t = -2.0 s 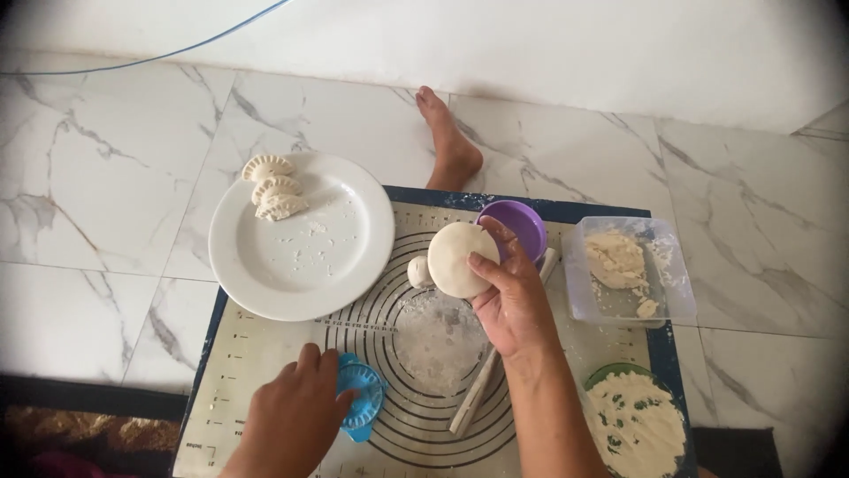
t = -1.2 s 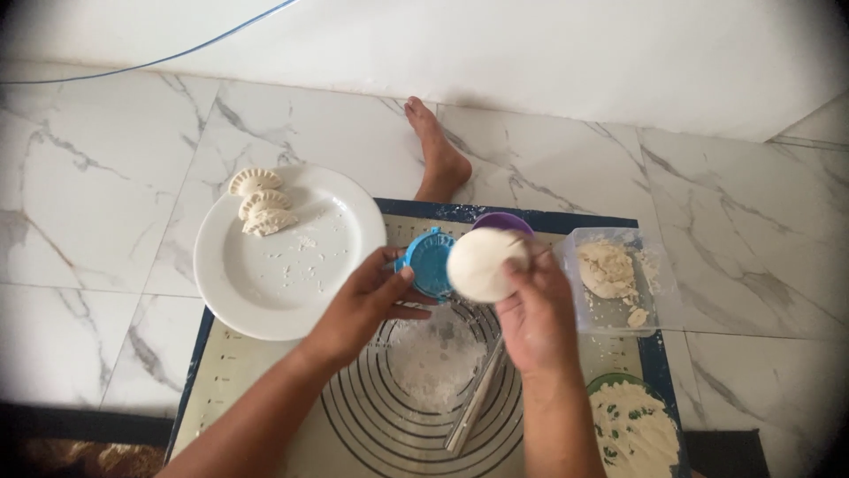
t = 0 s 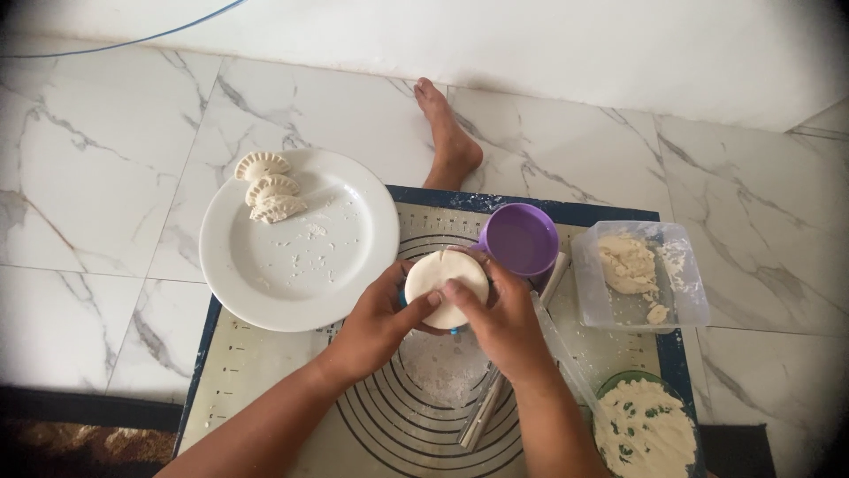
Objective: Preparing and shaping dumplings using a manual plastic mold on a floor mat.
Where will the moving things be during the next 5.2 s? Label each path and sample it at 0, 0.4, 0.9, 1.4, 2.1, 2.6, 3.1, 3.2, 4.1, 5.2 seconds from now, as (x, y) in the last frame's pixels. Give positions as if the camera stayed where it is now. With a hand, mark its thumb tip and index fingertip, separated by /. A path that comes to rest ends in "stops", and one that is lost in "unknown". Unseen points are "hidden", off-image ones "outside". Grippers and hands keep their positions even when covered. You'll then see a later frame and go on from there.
blue plastic dumpling mold: (443, 295) (432, 292) (414, 284) (415, 282) (420, 283) (422, 285) (421, 292) (421, 296) (391, 258) (410, 269)
dough wrapper shaped into a dumpling: (446, 287) (436, 284) (443, 283) (441, 280) (437, 274) (441, 278) (439, 278) (439, 281) (397, 256) (417, 260)
dough trimming scrap: hidden hidden hidden hidden hidden hidden hidden hidden (469, 262) (456, 288)
left hand: (434, 292)/(435, 276) (420, 284)/(426, 271) (408, 292)/(439, 277) (397, 289)/(425, 262) (418, 304)/(430, 267) (427, 315)/(430, 272) (427, 315)/(420, 276) (425, 318)/(419, 282) (386, 271)/(393, 245) (403, 270)/(418, 251)
right hand: (442, 289)/(447, 257) (454, 284)/(449, 258) (446, 287)/(443, 261) (404, 341)/(430, 268) (424, 324)/(430, 276) (426, 319)/(435, 277) (443, 305)/(436, 275) (441, 308)/(434, 274) (479, 266)/(470, 251) (435, 295)/(435, 285)

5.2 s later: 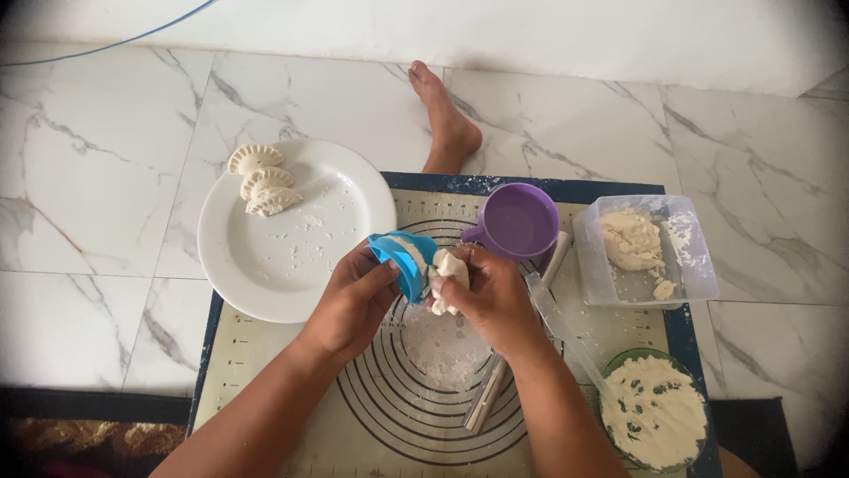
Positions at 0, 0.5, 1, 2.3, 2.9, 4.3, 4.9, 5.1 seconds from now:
blue plastic dumpling mold: (402, 262) (378, 240) (378, 242) (369, 245) (366, 243) (366, 242) (358, 247) (357, 245)
dough wrapper shaped into a dumpling: (409, 252) (383, 230) (385, 233) (374, 232) (370, 229) (371, 230) (363, 233) (363, 233)
small dough ball: hidden (429, 265) (429, 265) hidden (409, 283) hidden (456, 291) (461, 282)
dough trimming scrap: (448, 279) (442, 288) (422, 308) hidden hidden hidden hidden hidden
left hand: (395, 262)/(410, 244) (367, 239)/(378, 225) (371, 241)/(380, 224) (365, 241)/(372, 223) (366, 239)/(370, 220) (364, 241)/(371, 224) (356, 244)/(362, 225) (354, 242)/(360, 224)
right hand: (428, 287)/(428, 276) (436, 301)/(434, 279) (440, 284)/(437, 256) (401, 296)/(425, 288) (405, 300)/(419, 291) (414, 286)/(430, 286) (441, 277)/(443, 257) (459, 261)/(451, 255)

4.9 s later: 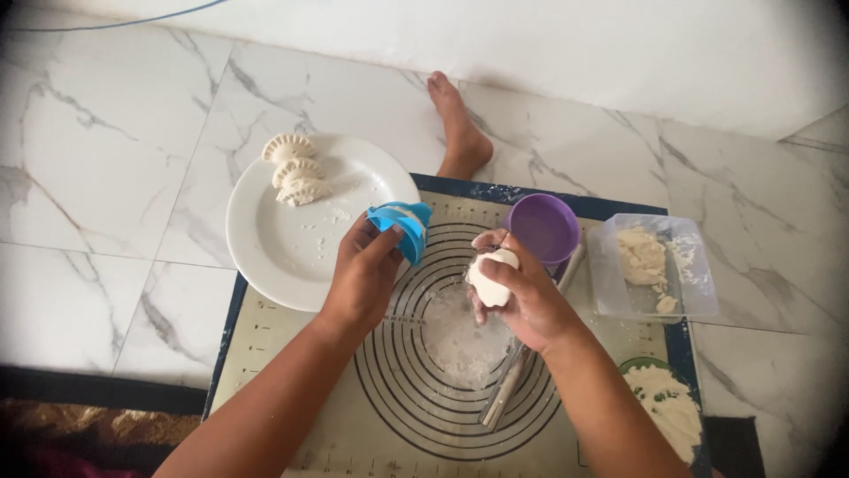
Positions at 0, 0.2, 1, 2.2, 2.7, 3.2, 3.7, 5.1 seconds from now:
blue plastic dumpling mold: (401, 228) (400, 227) (404, 221) (406, 225) (401, 225) (400, 227) (401, 226) (417, 241)
dough wrapper shaped into a dumpling: (407, 216) (406, 216) (412, 215) (413, 219) (409, 220) (409, 223) (410, 222) (422, 241)
small dough ball: (492, 276) (497, 269) (500, 266) (492, 258) (506, 287) (501, 267) (508, 294) (515, 284)
left hand: (402, 225)/(404, 209) (400, 223)/(401, 208) (398, 222)/(401, 207) (398, 226)/(404, 212) (390, 226)/(399, 213) (391, 227)/(397, 211) (391, 228)/(397, 213) (399, 243)/(418, 228)
right hand: (480, 262)/(477, 246) (496, 248)/(486, 244) (519, 237)/(495, 245) (514, 234)/(486, 220) (504, 250)/(505, 266) (519, 236)/(493, 227) (507, 251)/(511, 276) (532, 238)/(515, 261)

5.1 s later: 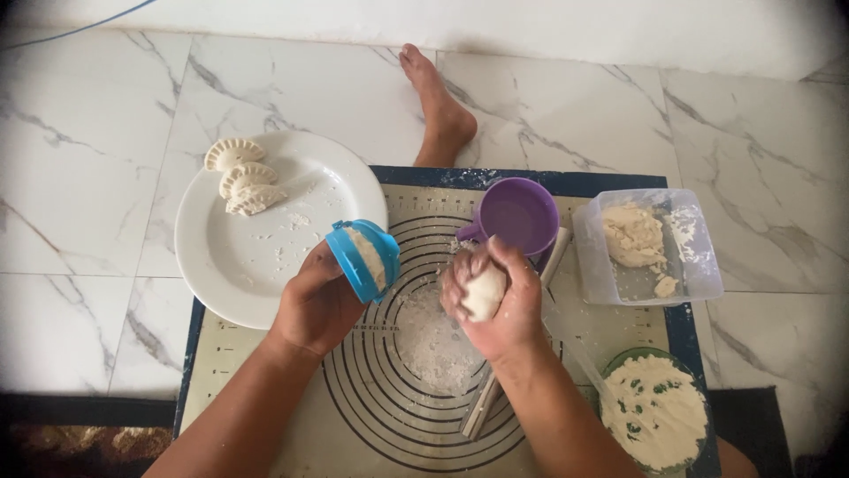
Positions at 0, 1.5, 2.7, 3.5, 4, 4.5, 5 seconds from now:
blue plastic dumpling mold: (363, 259) (397, 274) (400, 281) (369, 245) (344, 236) stops
dough wrapper shaped into a dumpling: (369, 258) (405, 272) (411, 270) (379, 239) (355, 228) stops
small dough ball: (484, 292) (437, 289) (437, 289) (437, 289) (423, 289) (402, 263) (419, 310)
left hand: (341, 264)/(365, 243) (396, 302)/(406, 260) (403, 292)/(416, 272) (360, 248)/(371, 229) (338, 237)/(345, 221) stops
right hand: (498, 241)/(480, 268) (394, 330)/(415, 250) (424, 305)/(415, 277) (415, 298)/(436, 267) (418, 305)/(435, 277) (406, 276)/(412, 251) (423, 326)/(424, 278)

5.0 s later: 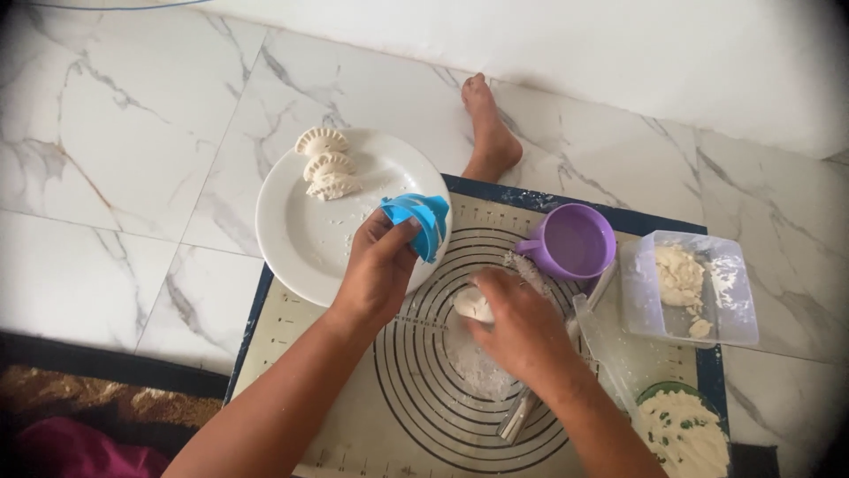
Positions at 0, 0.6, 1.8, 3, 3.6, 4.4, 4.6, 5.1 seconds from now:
blue plastic dumpling mold: (418, 223) (419, 226) (409, 227) (493, 253) (500, 255) (488, 261) stops
dough wrapper shaped into a dumpling: (430, 219) (432, 221) (420, 225) (494, 252) (488, 258) (472, 261) stops
small dough ball: (472, 304) hidden (520, 296) hidden (533, 291) stops
left hand: (414, 220)/(416, 208) (416, 223)/(417, 211) (403, 225)/(408, 210) (463, 266)/(466, 235) (470, 259)/(478, 247) (447, 245)/(465, 245) stops
right hand: (469, 321)/(474, 276) (458, 285)/(469, 287) (519, 264)/(505, 266) (502, 284)/(508, 258) (540, 264)/(532, 244) (480, 302)/(498, 249) (484, 296)/(494, 252) (489, 297)/(499, 259)

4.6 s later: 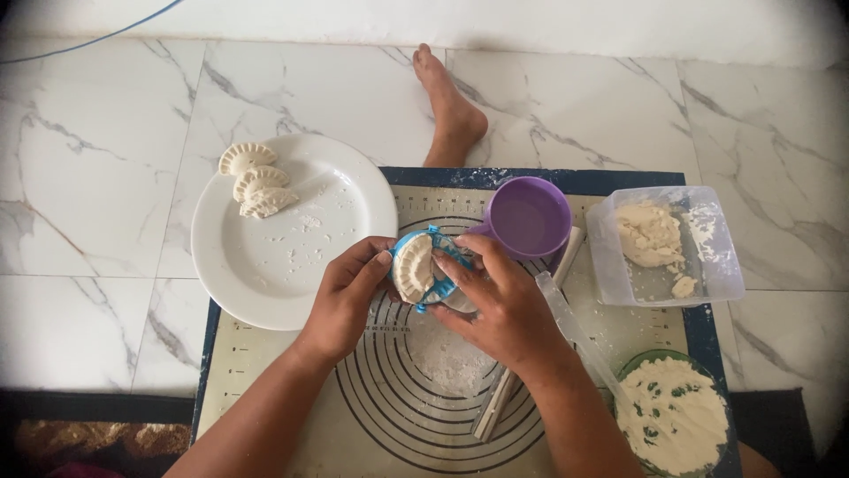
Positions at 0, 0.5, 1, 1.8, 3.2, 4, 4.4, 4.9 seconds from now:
blue plastic dumpling mold: (430, 266) (433, 268) (432, 264) (423, 251) (438, 246) (444, 250) (442, 245) (399, 215)
dough wrapper shaped into a dumpling: (413, 267) (418, 269) (416, 267) (405, 252) (442, 272) (451, 277) (448, 281) (482, 264)
left hand: (382, 255)/(410, 249) (388, 257)/(415, 252) (388, 255)/(414, 251) (377, 245)/(403, 237) (421, 301)/(426, 279) (426, 305)/(431, 283) (425, 298)/(428, 274) (377, 248)/(389, 237)
right hand: (437, 302)/(432, 256) (441, 302)/(439, 263) (438, 301)/(434, 256) (459, 276)/(452, 264) (423, 294)/(447, 249) (421, 298)/(448, 257) (422, 303)/(446, 258) (468, 293)/(481, 255)

